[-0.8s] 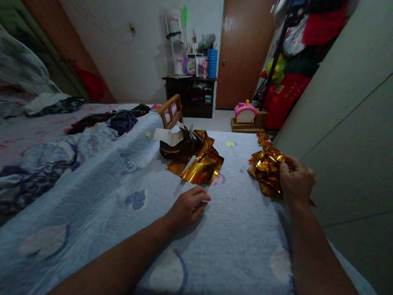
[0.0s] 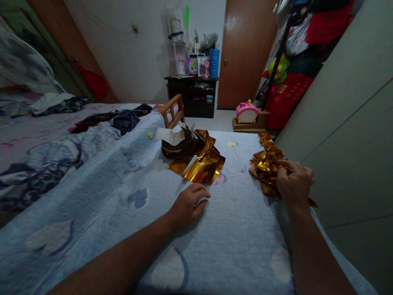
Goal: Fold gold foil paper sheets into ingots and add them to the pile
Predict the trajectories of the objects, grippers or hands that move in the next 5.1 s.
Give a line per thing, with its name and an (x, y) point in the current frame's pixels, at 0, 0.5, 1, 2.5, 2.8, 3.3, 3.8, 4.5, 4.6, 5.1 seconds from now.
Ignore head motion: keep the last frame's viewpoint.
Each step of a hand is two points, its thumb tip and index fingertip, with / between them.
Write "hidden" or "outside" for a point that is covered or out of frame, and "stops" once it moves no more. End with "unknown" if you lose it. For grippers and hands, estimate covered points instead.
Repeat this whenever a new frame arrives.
gold foil sheet with white back: (201, 170) (201, 170) (201, 170) (200, 167) (200, 168) (208, 181) (221, 198) (220, 198) (217, 199) (215, 207)
left hand: (205, 200)/(210, 199) (202, 192)/(207, 184) (203, 183)/(204, 173) (196, 175)/(196, 179) (194, 176)/(196, 177) (201, 186)/(205, 188) (203, 193)/(211, 192) (207, 193)/(219, 188) (205, 187)/(216, 183) (210, 203)/(215, 195)
right hand: (283, 168)/(277, 164) (241, 177)/(237, 175) (231, 184)/(226, 186) (230, 188)/(227, 191) (230, 188)/(227, 192) (229, 181)/(225, 178) (231, 188)/(230, 185) (230, 196)/(229, 193) (229, 203)/(227, 201) (224, 213)/(226, 218)

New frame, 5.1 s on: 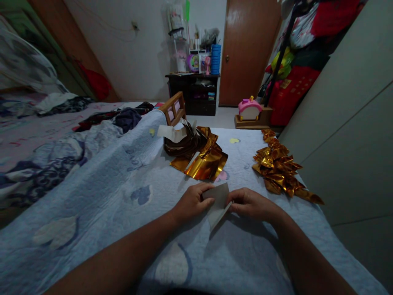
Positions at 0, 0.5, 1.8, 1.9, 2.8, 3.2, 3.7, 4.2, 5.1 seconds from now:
left hand: (213, 200)/(218, 192) (210, 194)/(217, 193) (216, 193)/(212, 194) (216, 191)/(212, 195) (214, 190)/(211, 197) (214, 190)/(210, 197) (212, 188)/(209, 197) stops
right hand: (227, 210)/(228, 215) (226, 199)/(227, 205) (223, 190)/(228, 198) (223, 189)/(227, 198) (223, 188)/(226, 199) (223, 189)/(229, 200) (224, 189)/(229, 198) (225, 193)/(229, 195) (225, 189)/(229, 196)

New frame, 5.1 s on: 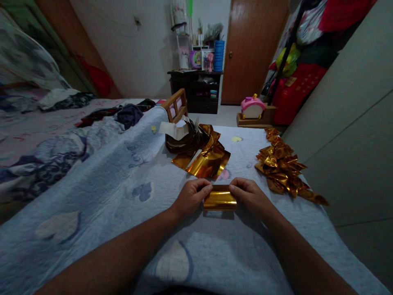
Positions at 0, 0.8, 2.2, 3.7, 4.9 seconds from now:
left hand: (213, 186)/(212, 195) (210, 190)/(210, 195) (216, 205)/(217, 203) (212, 215)/(216, 198) (216, 213)/(217, 202)
right hand: (227, 187)/(231, 195) (228, 189)/(228, 196) (227, 188)/(230, 193) (217, 206)/(223, 195) (222, 208)/(220, 206)

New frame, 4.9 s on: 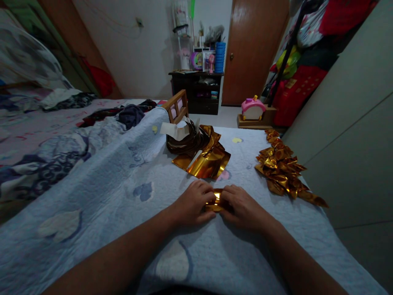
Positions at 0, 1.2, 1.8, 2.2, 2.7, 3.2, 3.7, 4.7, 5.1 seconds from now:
gold foil sheet with white back: (217, 200) (215, 190) (215, 191) (215, 197) stops
left hand: (216, 214)/(217, 203) (209, 192)/(210, 196) (212, 199)/(211, 202) (212, 204)/(214, 205) (212, 207)/(217, 210) (210, 203)/(208, 205) (208, 201)/(207, 203) (207, 200)/(204, 202) (207, 199)/(204, 201)
right hand: (222, 208)/(220, 207) (237, 186)/(231, 185) (221, 196)/(221, 203) (221, 202)/(219, 206) (224, 205)/(218, 206) (223, 200)/(222, 206) (226, 200)/(226, 206) stops

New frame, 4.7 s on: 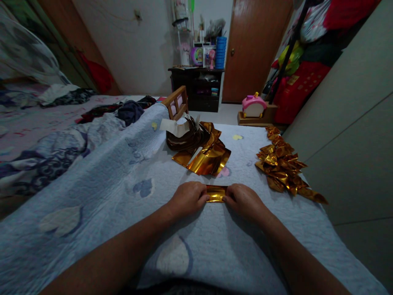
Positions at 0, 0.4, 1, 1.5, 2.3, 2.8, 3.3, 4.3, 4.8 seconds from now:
left hand: (207, 196)/(205, 198) (207, 195)/(204, 198) (207, 197)/(207, 195) (216, 207)/(216, 207) (216, 212)/(220, 206) (216, 207)/(215, 209) (210, 198)/(209, 196) (208, 201)/(207, 197) (208, 201)/(207, 197)
right hand: (226, 196)/(227, 200) (226, 197)/(227, 200) (227, 197)/(227, 199) (225, 195)/(227, 199) (232, 186)/(229, 188) (223, 194)/(219, 198) (215, 194)/(214, 194) (213, 196)/(214, 189) (227, 198)/(223, 174)

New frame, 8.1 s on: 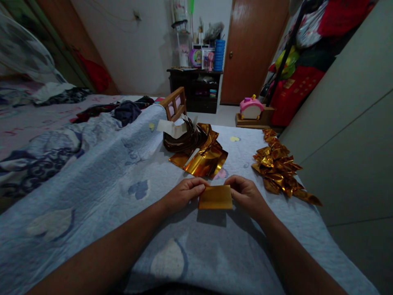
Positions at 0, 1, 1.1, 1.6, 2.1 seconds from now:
gold foil sheet with white back: (216, 197) (210, 194) (209, 195) (209, 210) (210, 202)
left hand: (208, 187)/(210, 189) (206, 189)/(205, 184) (206, 190)/(205, 185) (214, 202)/(212, 199) (211, 190)/(212, 203)
right hand: (224, 190)/(224, 190) (225, 189)/(227, 168) (222, 190)/(227, 166) (215, 208)/(215, 196) (219, 204)/(222, 198)

